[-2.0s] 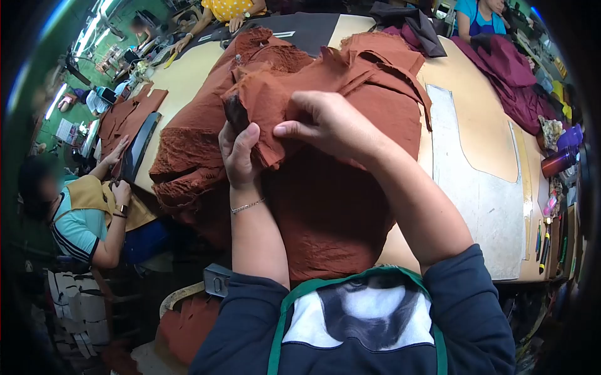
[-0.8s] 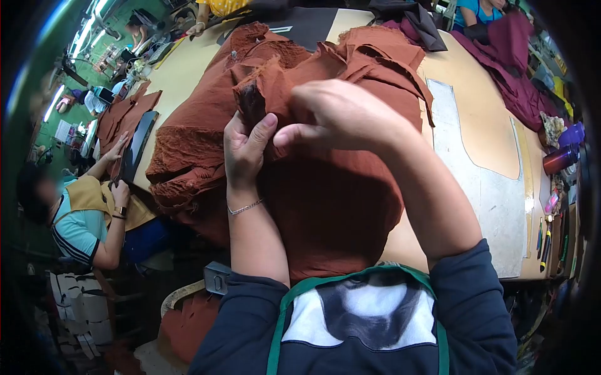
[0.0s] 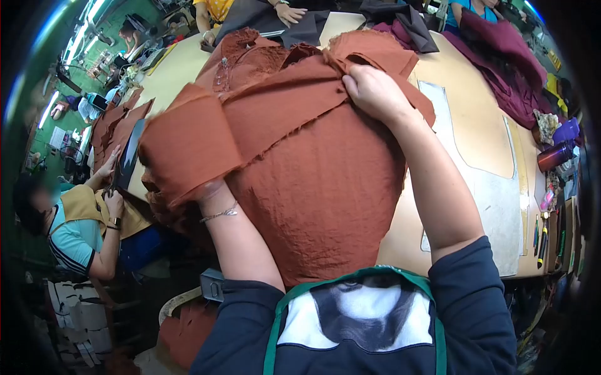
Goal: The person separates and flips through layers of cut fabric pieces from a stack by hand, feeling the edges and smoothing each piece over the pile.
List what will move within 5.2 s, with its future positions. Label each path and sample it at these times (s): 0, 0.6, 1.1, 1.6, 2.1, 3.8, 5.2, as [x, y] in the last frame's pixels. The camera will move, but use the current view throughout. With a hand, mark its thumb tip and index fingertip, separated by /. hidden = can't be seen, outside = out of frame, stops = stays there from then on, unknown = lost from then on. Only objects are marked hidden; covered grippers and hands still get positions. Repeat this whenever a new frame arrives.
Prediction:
stack of rust-brown cut fabric strips: [239, 117] [264, 103] [240, 119] [266, 107] [271, 100] [244, 123] [249, 122]
left hand: [185, 143]/[171, 140] [255, 144]/[255, 118] [199, 144]/[197, 128] [241, 144]/[248, 126] [277, 135]/[275, 127] [220, 154]/[199, 133] [174, 179]/[191, 123]
right hand: [347, 79]/[356, 79] [273, 138]/[287, 135] [352, 83]/[359, 85] [258, 151]/[285, 132] [307, 128]/[305, 127] [346, 75]/[353, 79] [324, 77]/[363, 69]

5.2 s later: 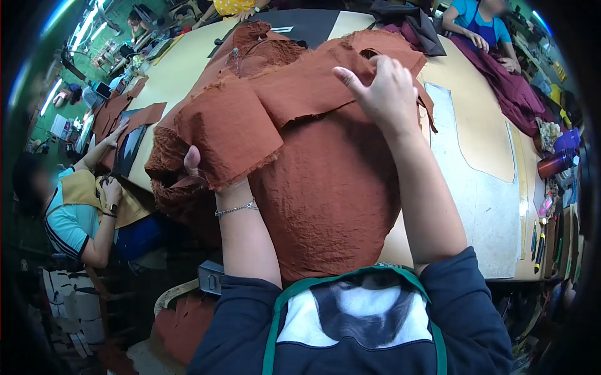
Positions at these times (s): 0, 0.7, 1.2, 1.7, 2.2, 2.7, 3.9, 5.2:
stack of rust-brown cut fabric strips: [263, 108] [258, 115] [257, 109] [259, 103] [256, 113] [280, 104] [275, 102] [262, 109]
left hand: [183, 161]/[203, 106] [197, 153]/[207, 108] [197, 154]/[210, 106] [244, 143]/[250, 119] [202, 149]/[214, 127] [251, 141]/[253, 118] [245, 144]/[255, 128] [209, 160]/[219, 123]
right hand: [339, 69]/[376, 65] [332, 148]/[324, 143] [396, 62]/[398, 57] [263, 153]/[283, 140] [350, 81]/[352, 78] [281, 163]/[309, 125] [266, 159]/[283, 141] [343, 65]/[371, 61]

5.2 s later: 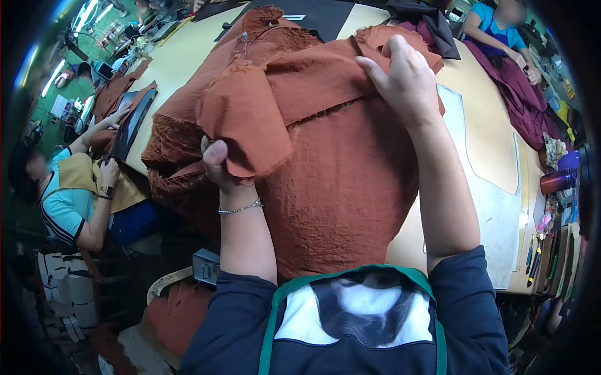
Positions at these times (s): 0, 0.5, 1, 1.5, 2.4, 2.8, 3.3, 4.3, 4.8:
stack of rust-brown cut fabric strips: [270, 98] [294, 91] [291, 96] [280, 96] [288, 102] [268, 100] [287, 94] [285, 95] [278, 100]
left hand: [211, 151]/[223, 111] [276, 144]/[282, 127] [277, 136]/[285, 123] [250, 138]/[256, 117] [258, 140]/[267, 121] [207, 143]/[222, 110] [269, 137]/[276, 129] [248, 144]/[259, 132] [236, 147]/[237, 133]
right hand: [361, 59]/[390, 58] [294, 135]/[303, 129] [343, 96]/[342, 95] [327, 69]/[366, 67] [350, 91]/[357, 90] [355, 58]/[382, 68] [288, 140]/[299, 135] [272, 160]/[291, 140] [354, 93]/[356, 91]

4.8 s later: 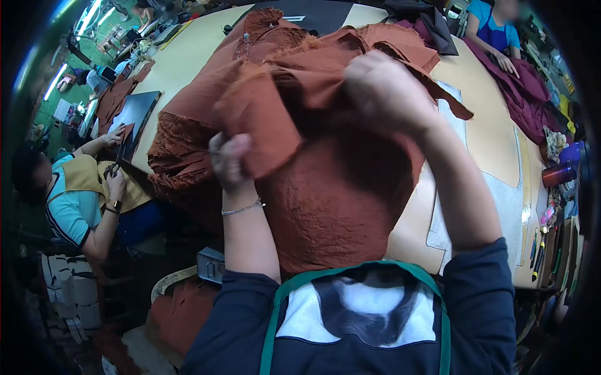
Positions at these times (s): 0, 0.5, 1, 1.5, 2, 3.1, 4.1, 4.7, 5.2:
stack of rust-brown cut fabric strips: [280, 96] [293, 88] [293, 90] [269, 100] [241, 108] [285, 77] [307, 80] [293, 87] [256, 93]
left hand: [241, 142]/[241, 129] [268, 139]/[272, 137] [296, 135]/[294, 133] [195, 142]/[214, 108] [153, 160]/[162, 116] [234, 62]/[243, 55] [308, 108]/[302, 107] [256, 108]/[265, 92] [170, 113]/[177, 88]
right hand: [352, 88]/[354, 86] [279, 153]/[302, 130] [317, 142]/[327, 137] [363, 62]/[373, 69] [294, 89]/[296, 69] [298, 88]/[304, 77] [329, 102]/[333, 100] [330, 77]/[328, 73] [354, 65]/[360, 68]

